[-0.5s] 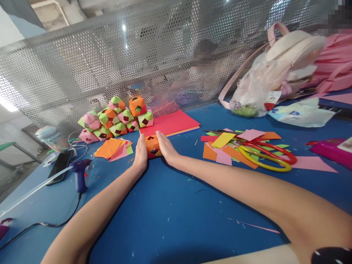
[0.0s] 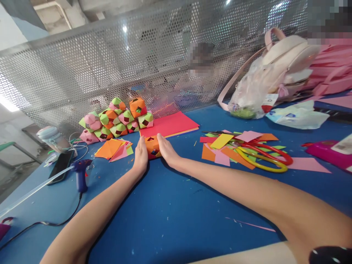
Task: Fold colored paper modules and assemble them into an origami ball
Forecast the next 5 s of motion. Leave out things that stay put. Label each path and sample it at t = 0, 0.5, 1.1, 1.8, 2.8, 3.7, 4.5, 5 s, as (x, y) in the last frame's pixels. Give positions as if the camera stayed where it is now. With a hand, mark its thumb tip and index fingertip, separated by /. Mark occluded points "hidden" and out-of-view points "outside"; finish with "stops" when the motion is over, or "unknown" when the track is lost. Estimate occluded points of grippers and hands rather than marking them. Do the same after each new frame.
right hand: (157, 132)/(152, 133) (158, 131)/(153, 132) (158, 131)/(152, 132) (155, 133)/(151, 128) (151, 128)/(154, 142) (153, 133)/(150, 132) (157, 133)/(153, 136) (155, 144)/(154, 131)

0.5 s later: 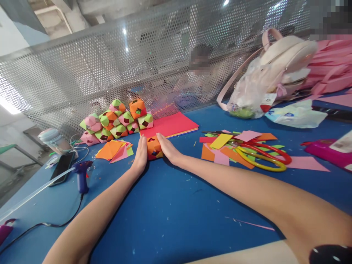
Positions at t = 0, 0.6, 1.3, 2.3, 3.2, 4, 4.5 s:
right hand: (158, 132)/(153, 133) (158, 131)/(152, 132) (155, 133)/(151, 129) (151, 129)/(154, 143) (152, 134)/(150, 133) (157, 134)/(153, 136) (155, 145)/(154, 132)

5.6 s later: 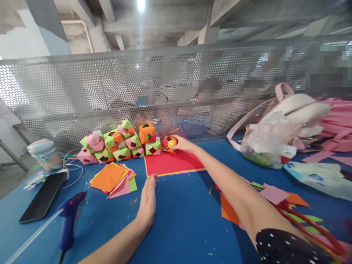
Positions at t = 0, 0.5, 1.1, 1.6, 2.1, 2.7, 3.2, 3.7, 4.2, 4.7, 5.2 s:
folded pink paper triangle: hidden hidden hidden hidden hidden (118, 179) (161, 166) (174, 168) (207, 143) (200, 150) (206, 150)
left hand: (152, 178)/(157, 174) (154, 177)/(159, 175) (155, 177)/(159, 174) (164, 182)/(166, 185) (173, 195)/(178, 193) (172, 190)/(173, 187) (155, 176)/(154, 175) (165, 185)/(163, 176) (175, 194)/(179, 195) (176, 198)/(182, 200) (130, 164)/(132, 162)

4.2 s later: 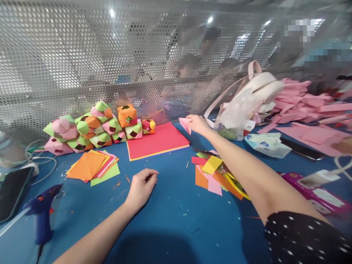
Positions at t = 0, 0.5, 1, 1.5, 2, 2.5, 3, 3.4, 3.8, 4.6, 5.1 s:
folded pink paper triangle: (185, 125) (179, 132) (184, 130) stops
stack of orange and multicolored paper squares: (89, 166) (89, 166) (89, 166) (99, 169) (103, 173) (110, 172) (111, 172) (111, 171) (132, 152) (139, 144) (137, 149)
left hand: (155, 175)/(159, 175) (157, 179)/(162, 179) (109, 152)/(111, 150) (93, 159)/(88, 156) unknown
right hand: (186, 122)/(187, 118) (177, 123)/(172, 123) (128, 167)/(125, 160) (115, 179)/(111, 170) (115, 174)/(113, 160) (115, 167)/(115, 161) (113, 161)/(114, 157) (110, 163)/(110, 159) (138, 147)/(133, 142) (147, 141)/(146, 136) (144, 144)/(141, 138)

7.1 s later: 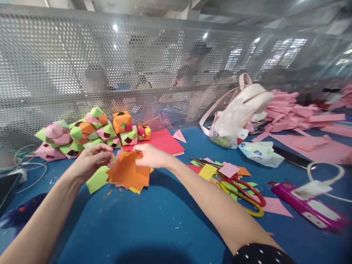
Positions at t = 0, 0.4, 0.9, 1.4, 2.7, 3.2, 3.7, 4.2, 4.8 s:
stack of orange and multicolored paper squares: (129, 171) (134, 153) (140, 150) (141, 151) (135, 155) (136, 155) (139, 156) (140, 175) (142, 181)
light green paper square: (98, 180) (103, 175) (106, 176) (105, 177) (106, 174) (105, 163) (88, 161) (118, 159) (134, 180)
left hand: (112, 154)/(111, 151) (109, 174)/(103, 165) (111, 178)/(106, 165) (106, 170)/(105, 165) (110, 185)/(111, 172) (101, 174)/(106, 165) (90, 167)/(85, 154) (123, 171)/(119, 152) (119, 167)/(117, 160)
right hand: (137, 162)/(137, 160) (145, 147)/(143, 144) (148, 147)/(144, 142) (149, 148)/(147, 145) (146, 151)/(147, 147) (146, 151)/(149, 147) (145, 151)/(145, 149) (144, 169)/(143, 165) (142, 172)/(135, 165)

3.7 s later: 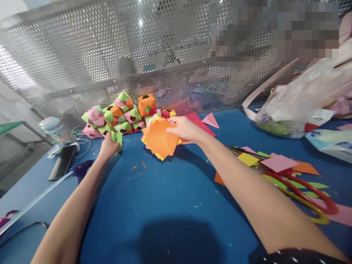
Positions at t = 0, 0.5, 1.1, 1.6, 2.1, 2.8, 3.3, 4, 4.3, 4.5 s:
stack of orange and multicolored paper squares: (161, 137) (161, 155) (163, 160) (168, 156) (163, 153) (155, 156) (159, 155) stops
light green paper square: (117, 139) (141, 139) (155, 158) (163, 153) (157, 152) (150, 155) stops
left hand: (118, 143)/(115, 133) (145, 149)/(141, 132) (142, 145)/(140, 140) (150, 156)/(154, 149) (189, 204)/(198, 198) (177, 176)/(181, 176) (179, 189)/(183, 193) (190, 205)/(192, 205) (192, 210)/(195, 205) (197, 225)/(194, 215)
right hand: (167, 132)/(166, 129) (165, 149)/(164, 145) (163, 152)/(156, 145) (169, 148)/(161, 142) (165, 145)/(157, 139) (151, 136)/(155, 142) (173, 165)/(176, 170) (177, 162)/(178, 170) (175, 163)/(179, 172) (155, 171)/(156, 157)

